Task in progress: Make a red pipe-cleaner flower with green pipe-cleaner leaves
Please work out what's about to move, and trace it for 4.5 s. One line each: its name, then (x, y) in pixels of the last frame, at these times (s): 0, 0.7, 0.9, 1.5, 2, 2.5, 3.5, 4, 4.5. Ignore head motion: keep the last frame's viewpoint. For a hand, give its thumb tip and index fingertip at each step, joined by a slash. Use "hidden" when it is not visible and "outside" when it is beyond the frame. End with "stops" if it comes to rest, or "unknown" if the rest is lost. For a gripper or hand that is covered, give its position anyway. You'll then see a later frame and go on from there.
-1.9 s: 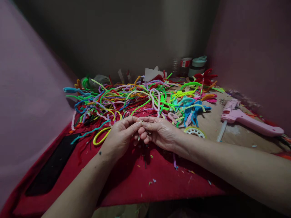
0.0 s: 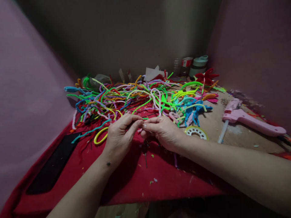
left hand: (143, 123)/(145, 123) (134, 113)/(143, 113) (141, 119)/(141, 117) (144, 123)/(142, 125) (139, 123)/(137, 123) unknown

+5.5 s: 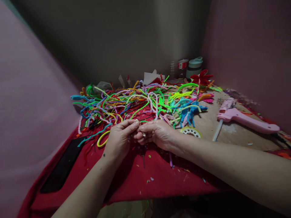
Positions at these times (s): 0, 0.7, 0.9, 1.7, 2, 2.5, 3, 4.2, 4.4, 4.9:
bundle of white flower stamens: (139, 125) (142, 123) (136, 120) (123, 196) hidden hidden hidden hidden (118, 159) (125, 145)
tangled pile of colourful pipe cleaners: (121, 105) (121, 105) (121, 105) (121, 105) (121, 105) (121, 105) (121, 105) (121, 105) (121, 105) (117, 99)
left hand: (141, 124)/(139, 124) (142, 123)/(141, 124) (134, 116)/(139, 118) (122, 114)/(123, 112) (131, 120)/(132, 119) (142, 128)/(143, 128) (143, 131)/(146, 134) (148, 118)/(148, 117) (151, 113)/(153, 107) (149, 108)/(150, 109)
right hand: (140, 130)/(138, 133) (140, 130)/(139, 133) (138, 129)/(138, 133) (137, 189)/(139, 186) (131, 205)/(135, 200) (129, 192)/(128, 189) (131, 177)/(131, 174) unknown

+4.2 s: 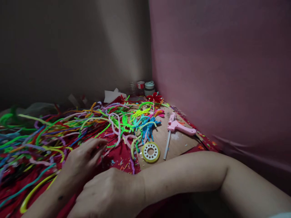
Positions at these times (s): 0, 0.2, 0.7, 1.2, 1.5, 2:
bundle of white flower stamens: hidden outside (73, 197) (83, 176) (89, 164) (90, 160)
tangled pile of colourful pipe cleaners: (64, 132) (64, 132) (64, 133) (58, 135) stops
left hand: (107, 148)/(108, 146) (111, 140)/(113, 132) (110, 133)/(113, 133) (96, 127)/(105, 128) (128, 114)/(132, 113) (134, 116)/(136, 114)

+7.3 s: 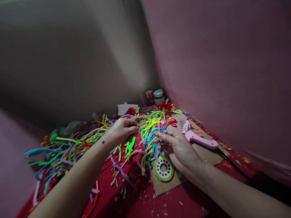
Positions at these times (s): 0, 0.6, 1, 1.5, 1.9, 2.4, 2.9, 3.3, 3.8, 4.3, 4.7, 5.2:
bundle of white flower stamens: (155, 133) (119, 157) (116, 158) (122, 157) (122, 159) (122, 159) (122, 161) (128, 167) (124, 167) (122, 162) (120, 164) (119, 172)
small yellow-green stamen piece: (139, 127) (118, 154) hidden hidden hidden hidden hidden hidden hidden hidden hidden hidden
left hand: (140, 129)/(140, 132) (120, 159)/(120, 158) (114, 161)/(113, 159) (121, 160)/(124, 156) (121, 162)/(122, 159) (122, 165)/(123, 162) (122, 166)/(126, 164) (125, 170)/(130, 166) (122, 171)/(127, 167) (123, 166)/(125, 164) (115, 164)/(119, 159) (118, 176)/(123, 171)
right hand: (157, 134)/(156, 134) (117, 159)/(121, 160) (118, 159)/(119, 160) (120, 162)/(122, 164) (120, 163)/(123, 164) (121, 163)/(123, 167) (123, 165)/(123, 168) (126, 167)/(125, 172) (119, 170)/(124, 168) (120, 167)/(123, 168) (122, 167)/(124, 173) (122, 176)/(125, 175)

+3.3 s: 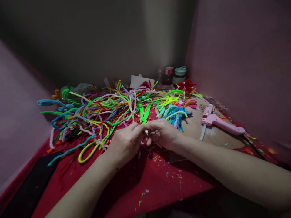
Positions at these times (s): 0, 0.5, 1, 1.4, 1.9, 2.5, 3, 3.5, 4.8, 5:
bundle of white flower stamens: (146, 131) (144, 130) (144, 125) (142, 126) (141, 132) (140, 135) (141, 131) (140, 130) (139, 128) (141, 128)
left hand: (143, 133)/(146, 132) (141, 133)/(146, 131) (145, 128)/(145, 128) (138, 124)/(141, 121) (140, 135)/(145, 132) (140, 137)/(139, 140) (142, 133)/(139, 133) (139, 130)/(140, 124) (137, 125)/(138, 123) (142, 130)/(143, 124)
right hand: (146, 130)/(145, 134) (141, 130)/(144, 131) (141, 128)/(143, 130) (143, 129)/(145, 134) (144, 136)/(147, 136) (143, 139)/(145, 140) (145, 135)/(144, 142) (142, 131)/(148, 137) (142, 130)/(148, 134) (143, 131)/(147, 133)

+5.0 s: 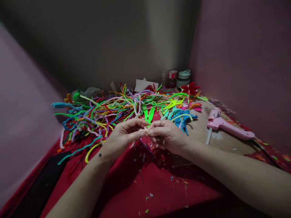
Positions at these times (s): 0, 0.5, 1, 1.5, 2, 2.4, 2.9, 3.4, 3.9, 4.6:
left hand: (147, 132)/(148, 126) (147, 134)/(147, 135) (146, 138)/(143, 138) (143, 132)/(142, 132) (145, 136)/(144, 140) (147, 135)/(145, 140) (148, 134)/(146, 139) (146, 128)/(145, 134) (149, 129)/(147, 135) (139, 138)/(134, 147)
right hand: (148, 133)/(152, 135) (148, 137)/(152, 138) (150, 138)/(151, 144) (152, 134)/(153, 141) (152, 135)/(152, 141) (148, 134)/(153, 140) (148, 129)/(149, 133) (147, 130)/(146, 130) (149, 126)/(149, 128) (150, 125)/(151, 128)

